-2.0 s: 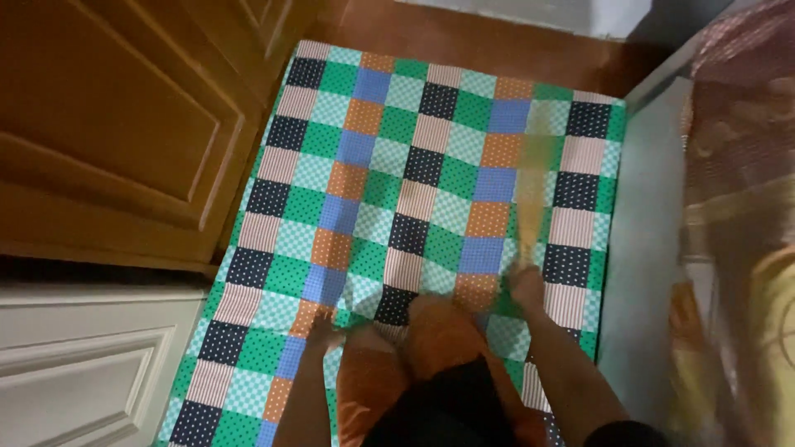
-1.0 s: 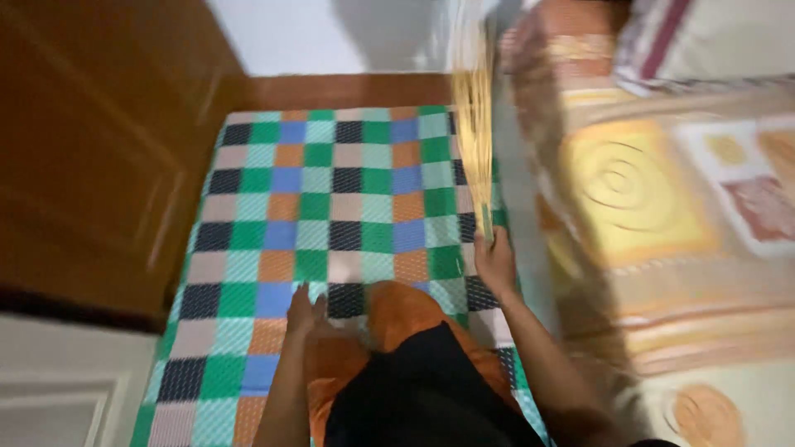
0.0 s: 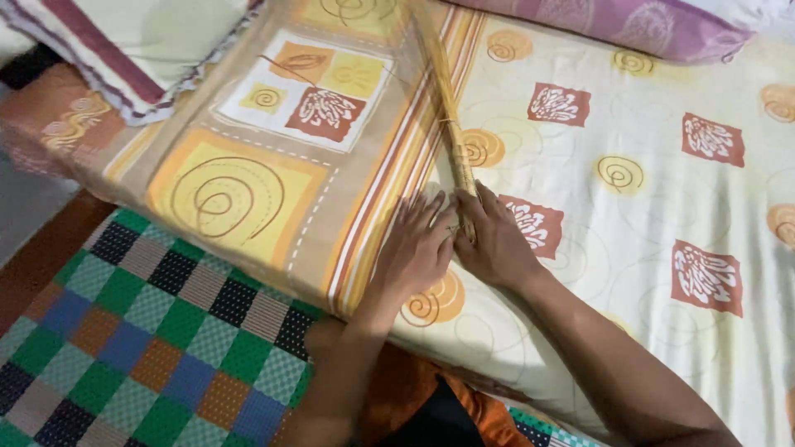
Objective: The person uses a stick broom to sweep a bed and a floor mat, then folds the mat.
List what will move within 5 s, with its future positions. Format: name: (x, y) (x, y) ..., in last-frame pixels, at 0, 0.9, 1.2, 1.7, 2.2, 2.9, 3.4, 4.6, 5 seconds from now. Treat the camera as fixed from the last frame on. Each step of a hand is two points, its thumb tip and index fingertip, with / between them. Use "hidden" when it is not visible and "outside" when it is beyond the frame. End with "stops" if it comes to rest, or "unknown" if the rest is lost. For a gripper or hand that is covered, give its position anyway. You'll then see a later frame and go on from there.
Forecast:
yellow stick broom: (446, 106) (418, 127) (425, 174) (543, 161) outside outside outside outside outside
left hand: (453, 241)/(456, 209) (426, 241)/(444, 208) (447, 307)/(438, 261) (684, 416)/(603, 383) outside outside outside outside outside
right hand: (459, 237)/(457, 192) (439, 249)/(432, 228) (428, 335)/(436, 313) outside outside outside outside outside outside

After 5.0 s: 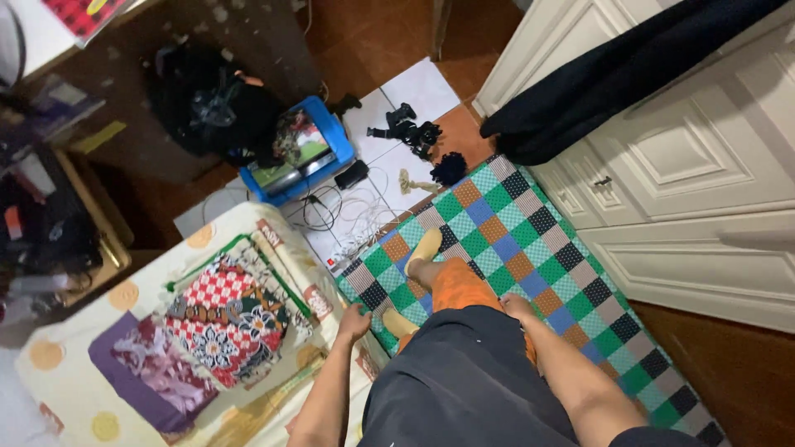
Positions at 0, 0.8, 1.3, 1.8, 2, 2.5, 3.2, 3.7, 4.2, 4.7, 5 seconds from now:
green checkered mat with black underside: (559, 317) (559, 317) (559, 317) (559, 317) (559, 317) (559, 317) (455, 264) (517, 325) (595, 377) outside outside
left hand: (373, 311)/(362, 304) (429, 169)/(425, 162) (485, 159)/(485, 157) (464, 182)/(461, 184) (448, 186)/(446, 188) (428, 213)/(426, 214) (429, 205)/(434, 211) (438, 207)/(457, 229) (511, 286)/(540, 311) outside outside
right hand: (497, 298)/(498, 302) (531, 227)/(528, 231) (491, 272)/(482, 277) (416, 239)/(404, 240) (395, 228)/(385, 226) (387, 234)/(380, 228) (378, 241)/(376, 233) (423, 266)/(418, 255) (502, 327)/(488, 315) (359, 353)/(356, 362) (312, 372)/(301, 366)

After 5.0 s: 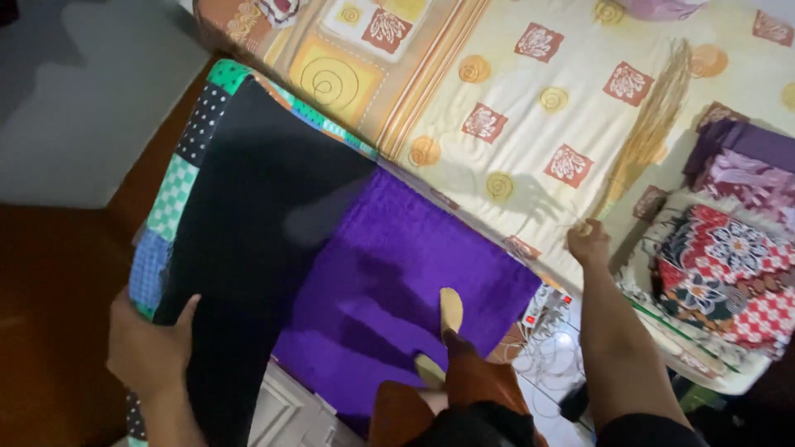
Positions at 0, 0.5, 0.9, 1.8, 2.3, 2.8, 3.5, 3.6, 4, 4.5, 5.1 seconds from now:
yellow stick broom: (643, 143) (643, 143) (643, 143) (431, 176) (302, 170) (198, 78) (184, 101) (203, 109) (156, 98) (213, 132) (259, 171)
green checkered mat with black underside: (255, 242) (233, 190) (238, 182) (213, 208) (145, 222) (36, 184) outside outside (9, 169) (30, 173) (61, 184)
left hand: (196, 298)/(129, 291) (166, 217)/(104, 200) (170, 200)/(110, 188) (160, 205)/(119, 189) (115, 171)/(92, 140) outside outside outside outside outside outside
right hand: (576, 224)/(586, 221) (546, 231)/(572, 233) (563, 219)/(577, 226) (410, 229)/(403, 235) (279, 237)/(276, 244) (199, 171)/(207, 170) (170, 189)/(186, 187) (187, 199)/(203, 204) (159, 191)/(177, 192) (197, 196)/(212, 194) (230, 210)/(241, 211)

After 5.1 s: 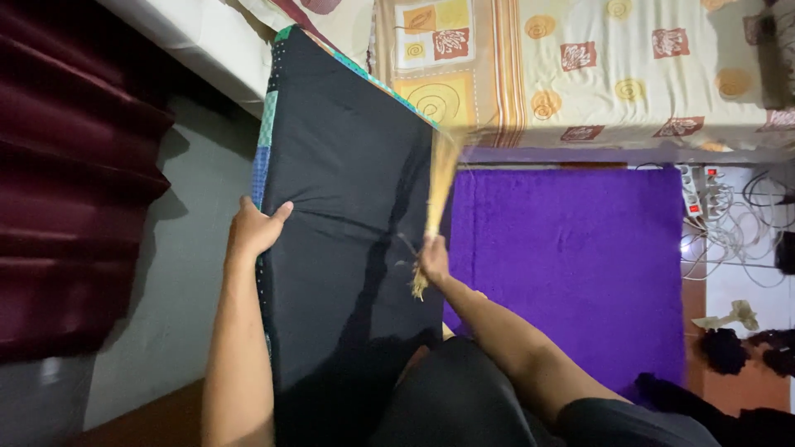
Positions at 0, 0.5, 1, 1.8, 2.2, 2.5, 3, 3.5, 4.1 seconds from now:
yellow stick broom: (440, 186) (478, 203) (441, 191) (343, 199) (434, 196) (394, 211) (428, 188) (444, 223) (434, 164)
green checkered mat with black underside: (354, 248) (365, 253) (356, 245) (338, 246) (333, 249) (340, 254) (341, 254) (347, 258) (307, 247)
left hand: (286, 202)/(251, 205) (310, 235)/(259, 223) (295, 236)/(260, 233) (269, 211)/(234, 205) (265, 223)/(234, 220) (269, 225)/(238, 223) (296, 263)/(251, 247) (301, 281)/(259, 268) (201, 241)/(160, 222)
right hand: (428, 238)/(429, 239) (454, 255)/(453, 256) (430, 259)/(428, 262) (376, 285)/(381, 277) (426, 269)/(414, 266) (394, 287)/(397, 284) (424, 250)/(428, 253) (440, 274)/(436, 289) (438, 233)/(427, 232)

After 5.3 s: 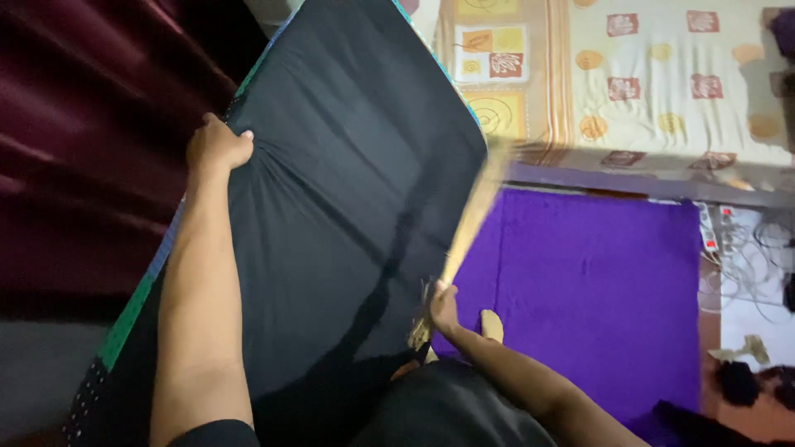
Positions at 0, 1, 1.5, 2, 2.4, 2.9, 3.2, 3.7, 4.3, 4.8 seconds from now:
yellow stick broom: (473, 220) (446, 198) (467, 187) (446, 173) (400, 136) (468, 157) (409, 142) (445, 138) (491, 173) (470, 214)
green checkered mat with black underside: (335, 230) (322, 242) (340, 238) (343, 242) stops
left hand: (246, 133)/(208, 122) (270, 133)/(232, 115) (283, 132)/(242, 124) (284, 138)/(245, 131) (285, 138)/(245, 130) (289, 139)/(249, 132) (289, 143)/(252, 137) (290, 142)/(247, 129) (295, 142)/(256, 130) (293, 143)/(253, 131)
right hand: (436, 285)/(442, 289) (423, 253)/(424, 264) (443, 241)/(444, 253) (434, 233)/(434, 245) (424, 215)/(428, 210) (452, 205)/(455, 203) (423, 225)/(429, 225) (436, 216)/(442, 210) (462, 236)/(463, 237) (455, 257)/(450, 269)

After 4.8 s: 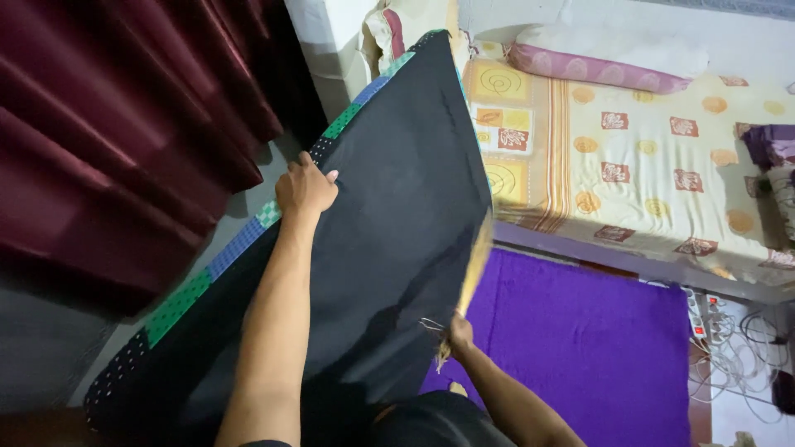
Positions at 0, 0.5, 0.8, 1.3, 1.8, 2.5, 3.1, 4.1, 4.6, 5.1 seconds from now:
yellow stick broom: (475, 267) (432, 217) (492, 269) (418, 219) (382, 207) (423, 227) (474, 239) (462, 240) (466, 228) (498, 355)
right hand: (456, 306)/(450, 318) (434, 282)/(431, 290) (460, 298)/(456, 309) (419, 296)/(420, 293) (403, 293)/(406, 293) (429, 306)/(426, 305) (459, 300)/(457, 304) (443, 305)/(444, 298) (452, 292)/(454, 294) (477, 373)/(471, 386)

